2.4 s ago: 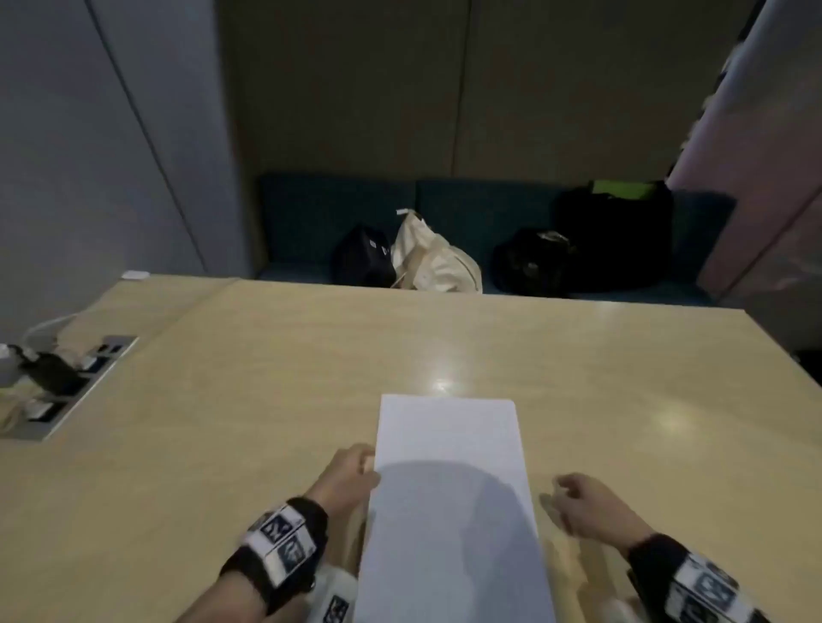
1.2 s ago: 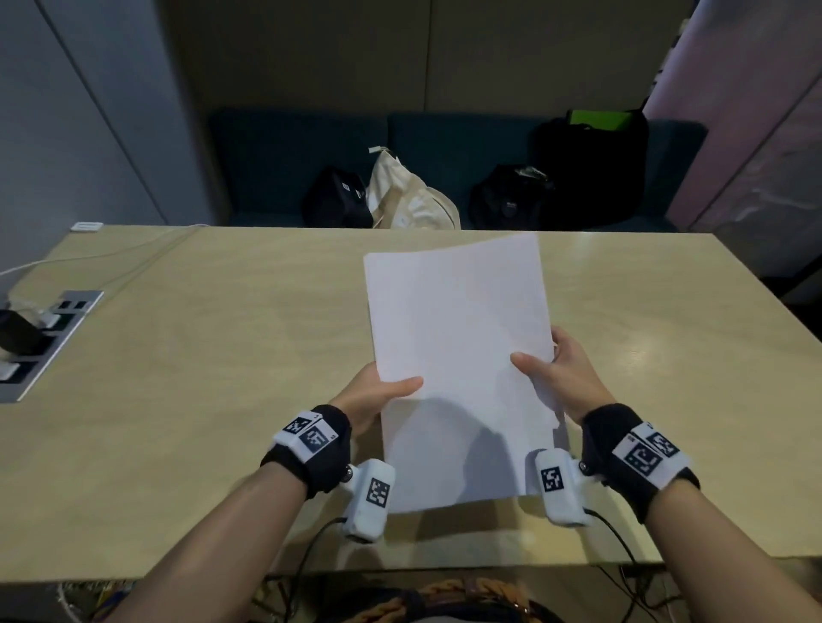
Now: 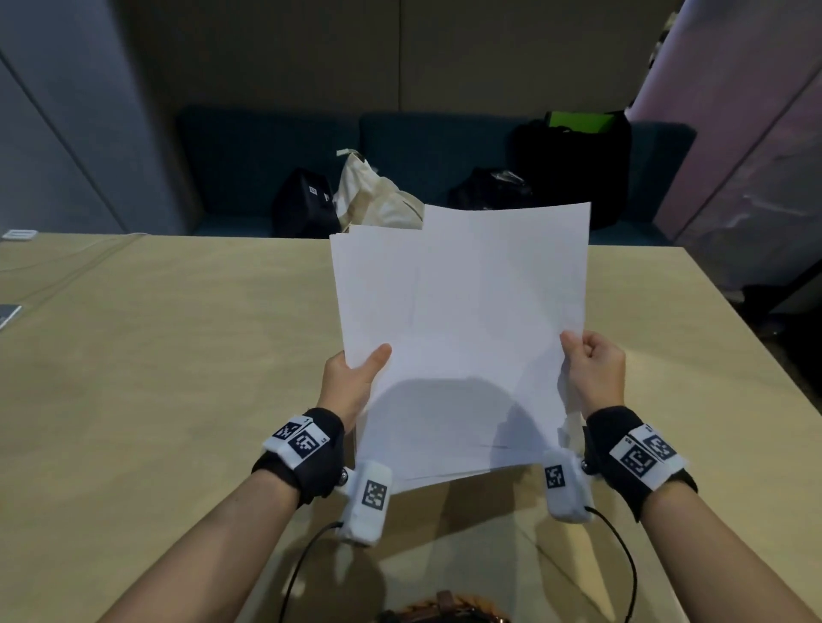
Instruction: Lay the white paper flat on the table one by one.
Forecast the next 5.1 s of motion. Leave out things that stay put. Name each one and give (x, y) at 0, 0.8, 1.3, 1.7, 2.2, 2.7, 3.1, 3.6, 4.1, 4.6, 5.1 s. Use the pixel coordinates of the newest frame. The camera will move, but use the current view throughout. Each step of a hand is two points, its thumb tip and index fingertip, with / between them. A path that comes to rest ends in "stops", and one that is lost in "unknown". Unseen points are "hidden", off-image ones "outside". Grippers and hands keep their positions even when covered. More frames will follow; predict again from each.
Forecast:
stack of white paper: (443, 357) (452, 350) (480, 355) (500, 359) (498, 361) (497, 365) (499, 365) (501, 367) (510, 359) (491, 354) (414, 358)
white paper sheet: (503, 334) (619, 381) (645, 326) (662, 314) (670, 304) stops
white paper sheet: hidden hidden hidden hidden hidden hidden hidden hidden hidden (498, 331) (527, 333)
left hand: (385, 345)/(381, 338) (411, 346)/(403, 341) (439, 347)/(429, 339) (459, 347)/(449, 338) (456, 349)/(445, 341) (455, 351)/(443, 344) (457, 352)/(447, 345) (459, 353)/(450, 346) (467, 346)/(457, 339) (452, 343)/(442, 341) (388, 340)/(381, 336)
right hand: (570, 331)/(565, 345) (585, 408)/(594, 397) (643, 360)/(644, 352) (658, 369)/(648, 361) (662, 357)/(657, 353) (667, 357)/(661, 353) (667, 354)/(662, 350) (663, 354)/(660, 357) (610, 318)/(603, 324) (568, 323)/(584, 323) (596, 311)/(596, 301)

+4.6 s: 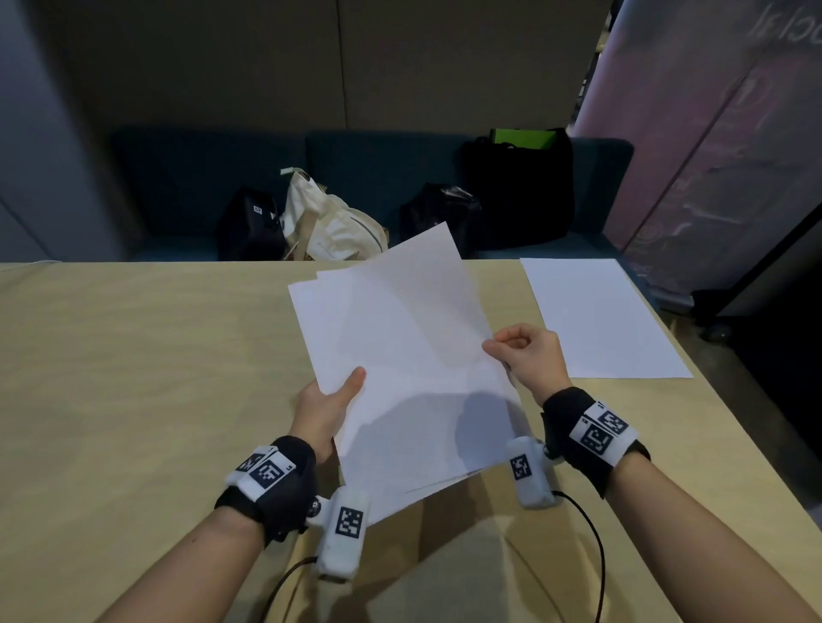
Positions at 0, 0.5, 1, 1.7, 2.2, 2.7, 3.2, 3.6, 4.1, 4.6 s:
stack of white paper: (405, 379) (325, 387) (313, 378) (329, 367) (336, 373) (338, 374) (343, 372) (335, 358) (291, 343) (259, 342)
white paper sheet: (417, 353) (457, 352) (461, 344) (474, 312) (479, 318) stops
white paper sheet: hidden hidden hidden hidden hidden hidden hidden hidden (299, 329) (276, 330)
left hand: (361, 370)/(357, 367) (295, 369)/(290, 365) (257, 383)/(251, 379) (280, 381)/(276, 375) (288, 387)/(282, 379) (290, 387)/(285, 380) (294, 384)/(290, 377) (289, 361)/(285, 357) (243, 361)/(245, 350) (187, 353)/(198, 349)
right hand: (483, 343)/(496, 343) (519, 328)/(519, 318) (451, 392)/(453, 377) (461, 367)/(467, 347) (465, 369)/(470, 347) (464, 372)/(470, 348) (462, 347)/(466, 340) (405, 354)/(417, 336) (377, 323)/(376, 327) (354, 317)/(351, 333)

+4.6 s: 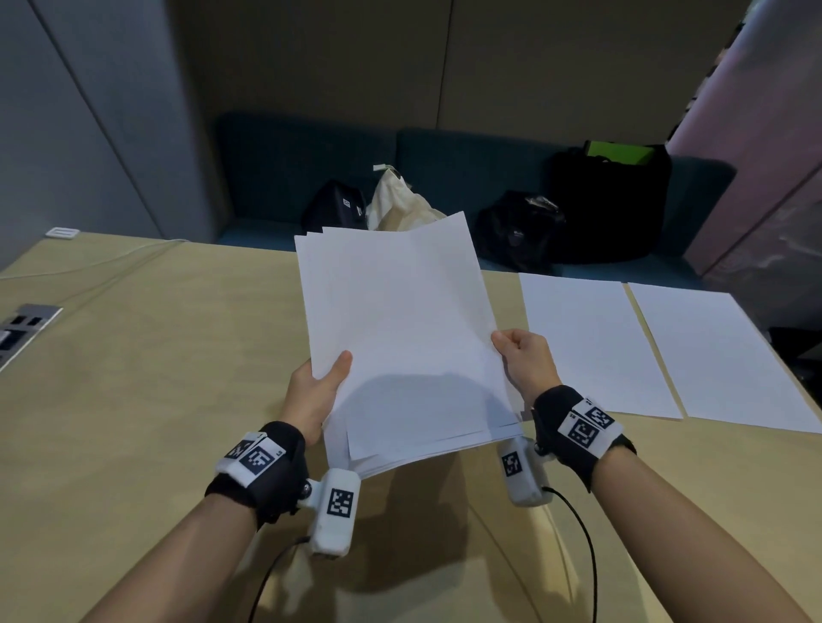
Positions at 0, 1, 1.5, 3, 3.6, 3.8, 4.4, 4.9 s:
stack of white paper: (405, 347) (337, 348) (334, 359) (340, 364) (311, 360) (298, 362) (234, 355) (186, 350)
white paper sheet: (417, 337) (463, 338) (465, 331) stops
white paper sheet: hidden hidden hidden hidden (348, 347) (342, 345) (381, 306) (380, 315)
left hand: (348, 352)/(348, 347) (292, 356)/(295, 352) (290, 366)/(291, 363) (293, 372)/(293, 369) (259, 367)/(261, 362) (245, 368)/(249, 365) (182, 369)/(187, 365) (131, 370)/(135, 373)
right hand: (493, 332)/(487, 347) (526, 348)/(532, 336) (450, 409)/(458, 371) (457, 353)/(458, 355) (397, 357)/(404, 358) (393, 353)/(393, 360) (412, 320)/(407, 328) (397, 317)/(395, 329)

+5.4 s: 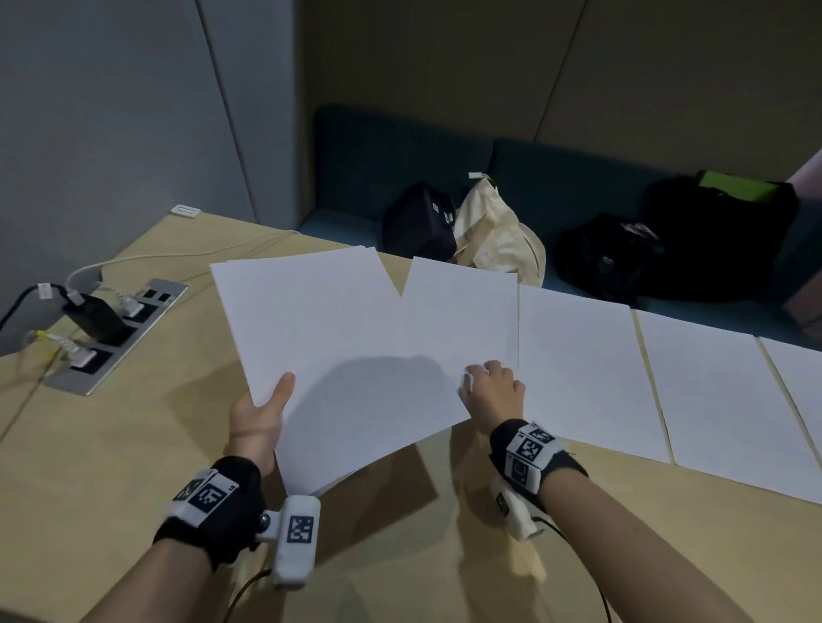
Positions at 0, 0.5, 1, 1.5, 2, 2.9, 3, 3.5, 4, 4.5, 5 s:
stack of white paper: (337, 364) (344, 368) (349, 373) (375, 375) (361, 388) (177, 403) (186, 401) (198, 389) (200, 397) (201, 396) (288, 394)
white paper sheet: hidden hidden hidden (395, 374) (465, 328) (292, 306) (288, 306) (277, 302) (287, 323) stops
left hand: (290, 374)/(287, 371) (299, 379)/(295, 377) (302, 383)/(299, 379) (334, 385)/(331, 386) (315, 402)/(310, 400) (123, 438)/(124, 440) (129, 431)/(129, 429) (145, 417)/(142, 415) (147, 426)/(147, 424) (146, 426)/(147, 423) (195, 399)/(225, 401)
right hand: (468, 384)/(471, 372) (467, 401)/(466, 389) (469, 374)/(465, 367) (467, 385)/(473, 378) (505, 343)/(507, 343) (382, 324)/(401, 312) (381, 330)/(396, 311) (346, 379)/(339, 376) (343, 381)/(338, 380) (337, 347)/(337, 354) (354, 367)/(376, 377)

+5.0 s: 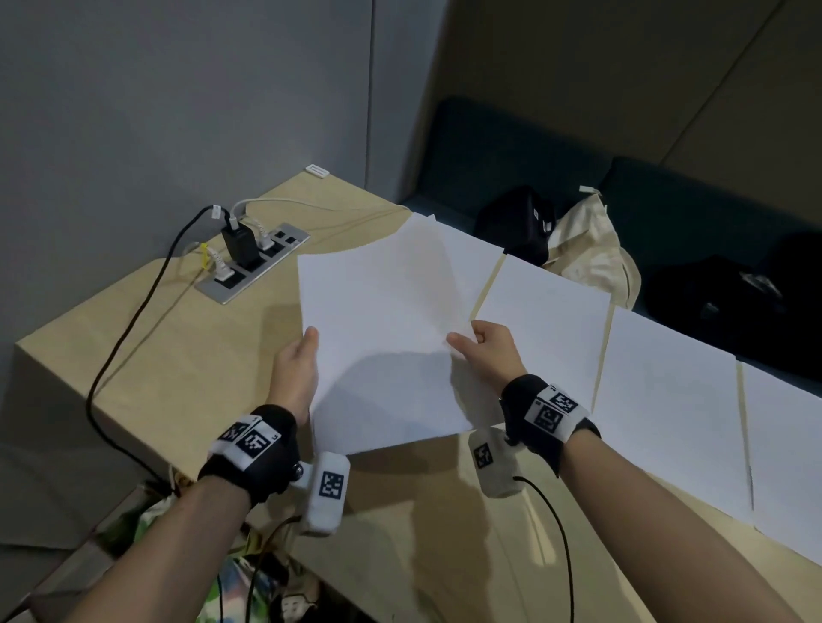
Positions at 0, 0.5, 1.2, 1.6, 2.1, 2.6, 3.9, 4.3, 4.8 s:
stack of white paper: (389, 344) (427, 344) (506, 359) (542, 366) (551, 399) (560, 410) (511, 410) (586, 456) (689, 485)
white paper sheet: hidden (332, 303) (338, 433) (303, 452) (317, 420) (312, 410) stops
white paper sheet: hidden hidden hidden hidden hidden hidden hidden (484, 403) (496, 512)
left hand: (317, 327)/(336, 336) (334, 335)/(348, 355) (287, 390)/(279, 411) (341, 419)/(332, 386) (373, 435)/(361, 380) (372, 435)/(361, 379) (427, 382)/(435, 373) (510, 427)/(496, 419) (467, 466)/(458, 478)
right hand: (449, 337)/(470, 351) (498, 360)/(506, 378) (560, 397)/(552, 386) (594, 418)/(591, 408) (606, 449)/(602, 440) (617, 460)/(611, 453) (577, 453)/(567, 443) (656, 507)/(640, 501) (755, 561)/(740, 543)

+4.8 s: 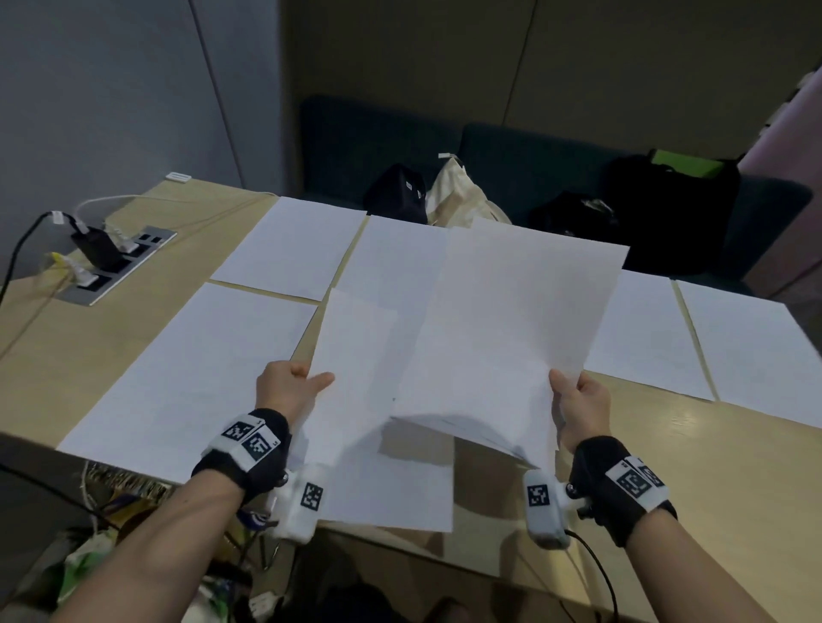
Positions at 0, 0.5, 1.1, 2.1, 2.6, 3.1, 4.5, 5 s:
stack of white paper: (507, 340) (539, 354) (528, 360) (508, 382) (554, 395) (677, 402) (661, 423) (634, 434)
white paper sheet: (375, 411) (359, 433) (350, 416) (341, 406) stops
white paper sheet: hidden hidden hidden hidden (482, 395) (526, 482) (516, 464) (508, 462)
left hand: (332, 373)/(320, 380) (394, 444)/(395, 406) (388, 437)/(389, 385) (434, 355)/(445, 354) (494, 377)/(481, 371) (477, 446)/(449, 391) (501, 479)/(503, 417) (549, 399)/(531, 375)
right hand: (553, 375)/(549, 371) (581, 390)/(580, 385) (578, 399)/(576, 394) (563, 404)/(553, 399) (615, 428)/(608, 418) (713, 454)/(715, 450) (710, 478)/(706, 472) (694, 474)/(681, 466)

